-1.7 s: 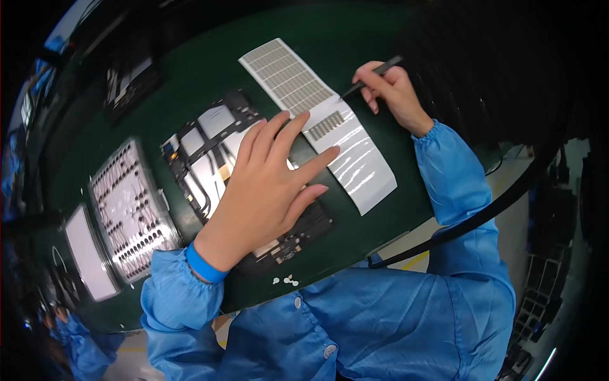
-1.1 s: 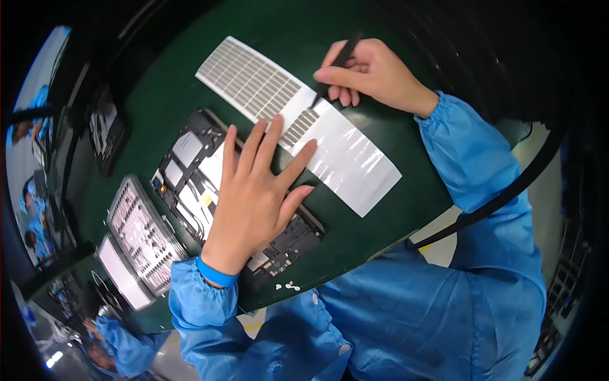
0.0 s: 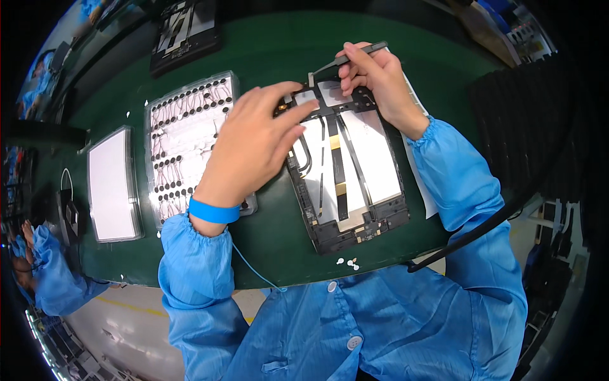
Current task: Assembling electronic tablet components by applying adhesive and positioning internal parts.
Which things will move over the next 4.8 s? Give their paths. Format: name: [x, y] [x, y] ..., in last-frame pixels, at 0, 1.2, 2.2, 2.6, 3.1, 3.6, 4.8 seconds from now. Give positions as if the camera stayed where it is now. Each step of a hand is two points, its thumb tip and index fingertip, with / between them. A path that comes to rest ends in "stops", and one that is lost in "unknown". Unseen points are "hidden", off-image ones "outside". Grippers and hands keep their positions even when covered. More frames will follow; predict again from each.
black tweezers: [348, 58] [439, 111] [367, 65] [368, 67] [391, 29] [185, 56] [218, 99]
left hand: [302, 127]/[313, 107] [398, 170]/[411, 150] [329, 121]/[330, 95] [335, 123]/[340, 98] [360, 120]/[349, 99] [378, 117]/[369, 93] [175, 149]/[170, 145]
right hand: [348, 47]/[338, 59] [435, 109]/[429, 108] [358, 61]/[354, 69] [355, 67]/[354, 70] [384, 29]/[373, 20] [179, 82]/[174, 78] [208, 153]/[207, 132]

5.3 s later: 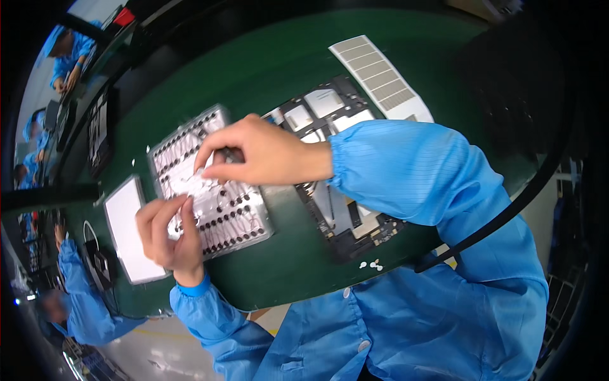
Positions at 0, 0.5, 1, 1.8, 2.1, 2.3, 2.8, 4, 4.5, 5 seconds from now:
black tweezers: [225, 150] [216, 151] [224, 153] [229, 121] [384, 56] [354, 77] [365, 72] [396, 121] outside [195, 31]
open tablet on foam pad: [338, 171] [338, 171] [338, 171] [338, 171] [338, 171] [338, 171] [338, 171] [343, 161] [233, 22] [117, 110]
small wired coin motor: [197, 177] [207, 181] [203, 178] [199, 154] [355, 60] [342, 102] [348, 95] hidden hidden hidden
left hand: [187, 194]/[181, 193] [202, 186]/[196, 176] [198, 186]/[195, 176] [169, 191]/[168, 183] [208, 155]/[210, 140] [320, 114]/[323, 90] [338, 110]/[336, 107] [347, 210]/[318, 158] [345, 177]/[305, 131] [361, 209]/[368, 204]
right hand: [211, 177]/[205, 169] [215, 185]/[213, 181] [218, 178]/[219, 172] [210, 154]/[207, 148] [359, 68]/[353, 62] [352, 106]/[349, 96] [352, 90]/[346, 81] [390, 156]/[398, 133] outside [181, 36]/[183, 21]

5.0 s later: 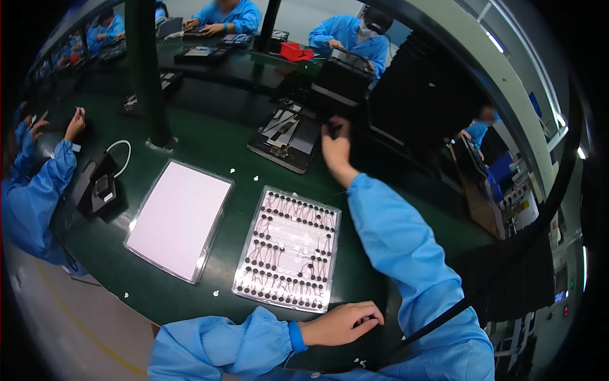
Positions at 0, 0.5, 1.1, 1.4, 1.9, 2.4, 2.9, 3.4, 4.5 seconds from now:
black tweezers: [332, 130] hidden hidden hidden hidden [482, 234] [438, 271] [436, 267] [428, 217]
open tablet on foam pad: hidden hidden [362, 69] [400, 194] [397, 290] [346, 283] [346, 272] [395, 288] [395, 288]
stack of tablets on foam pads: [341, 81] [327, 81] [359, 84] [404, 246] [438, 346] [373, 284] [383, 293] hidden hidden
left hand: [376, 322]/[379, 322] [372, 330]/[373, 331] [371, 326]/[373, 328] [366, 291]/[393, 302] [384, 314]/[389, 319] [350, 298]/[347, 301] [367, 296]/[332, 259] [423, 301]/[416, 291] [378, 240]/[385, 222]
right hand: [322, 124]/[333, 116] [329, 95]/[310, 70] [391, 99]/[393, 88] [487, 226]/[506, 217] [509, 316]/[515, 290] [462, 258]/[470, 236] [430, 275]/[430, 263] [432, 267]/[427, 268] [425, 217]/[413, 218]

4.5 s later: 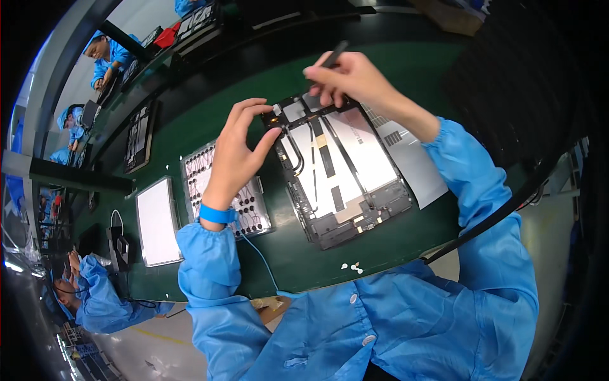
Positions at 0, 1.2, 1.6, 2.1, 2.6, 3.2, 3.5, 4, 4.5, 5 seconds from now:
black tweezers: [326, 65] [408, 113] [414, 90] [344, 64] [359, 44] [224, 164] [210, 146] [205, 142] [204, 144] [212, 103]
small wired coin motor: hidden hidden hidden hidden hidden [238, 189] [215, 175] [205, 176] [204, 176] [200, 148]
small grey adhesive strip: hidden [394, 135] [393, 100] [324, 94] hidden hidden hidden hidden hidden hidden
left hand: [277, 131]/[270, 110] [396, 153]/[380, 149] [392, 131]/[382, 128] [309, 110]/[311, 97] [324, 118]/[327, 103] [185, 175]/[186, 167] [213, 183]/[212, 176] [209, 182]/[203, 178] [209, 183]/[205, 178] [207, 154]/[201, 146]
right hand: [312, 70]/[314, 78] [401, 116]/[399, 117] [410, 86]/[403, 91] [331, 62]/[336, 73] [347, 48]/[340, 45] [241, 183]/[228, 176] [218, 170]/[210, 157] [204, 166]/[202, 150] [199, 168]/[198, 154] [197, 138]/[202, 118]

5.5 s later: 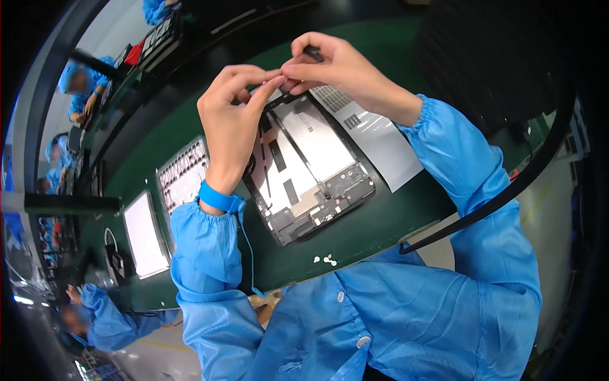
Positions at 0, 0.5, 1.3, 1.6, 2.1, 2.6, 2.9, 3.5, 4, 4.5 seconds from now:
black tweezers: [313, 53] [303, 68] [296, 69] [298, 69] [298, 71] [351, 103] [359, 97] [371, 86] [380, 79] [371, 94]
open tablet on foam pad: [304, 162] [304, 162] [304, 162] [304, 162] [304, 162] [304, 162] [244, 135] [165, 107] stops
small wired coin motor: [284, 75] [288, 91] [284, 91] [289, 93] [290, 95] hidden hidden hidden hidden hidden
left hand: [277, 81]/[273, 73] [282, 99]/[276, 96] [282, 95]/[273, 94] [287, 100]/[280, 96] [284, 100]/[278, 98] [268, 139]/[237, 105] [224, 184]/[191, 158] [273, 182]/[258, 159] [353, 156]/[362, 139] [360, 144]/[363, 128]
right hand: [288, 70]/[291, 62] [289, 90]/[292, 71] [288, 85]/[287, 70] [289, 91]/[286, 75] [288, 93]/[289, 77] [335, 117]/[343, 97] [279, 83]/[289, 55] [221, 37]/[219, 37] [372, 79]/[369, 81] [363, 97]/[364, 100]

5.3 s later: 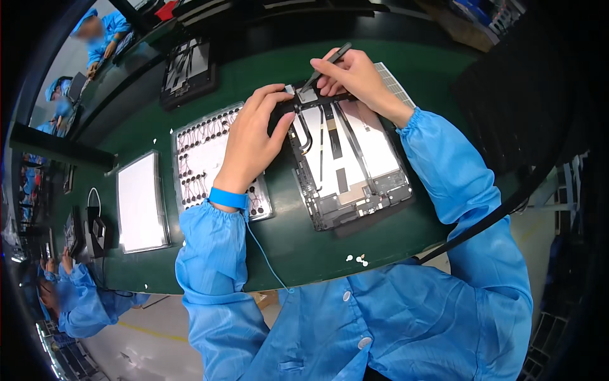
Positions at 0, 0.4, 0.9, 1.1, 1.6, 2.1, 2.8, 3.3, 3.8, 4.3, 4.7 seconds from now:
black tweezers: [324, 66] [394, 51] [425, 118] [422, 114] [359, 64] [360, 58] [224, 119] [208, 108] [209, 112] [213, 112] [220, 102]
small wired coin motor: hidden hidden hidden hidden hidden hidden [212, 133] [204, 138] [201, 143] [202, 146] [204, 133]
small grey adhesive strip: hidden hidden [414, 137] [411, 132] [343, 85] hidden hidden hidden hidden hidden hidden
left hand: [292, 116]/[288, 98] [295, 116]/[302, 100] [413, 170]/[411, 154] [409, 167]/[409, 151] [322, 97]/[321, 89] [331, 106]/[338, 90] [184, 147]/[185, 143] [200, 147]/[195, 142] [206, 150]/[197, 144] [205, 155]/[200, 151] [207, 159]/[207, 154]
right hand: [312, 64]/[319, 73] [377, 55]/[374, 58] [420, 117]/[416, 119] [422, 110]/[418, 114] [355, 55]/[352, 69] [354, 53]/[351, 59] [226, 127]/[212, 125] [211, 133]/[206, 119] [197, 135]/[196, 117] [198, 136]/[199, 119] [202, 126]/[205, 110]

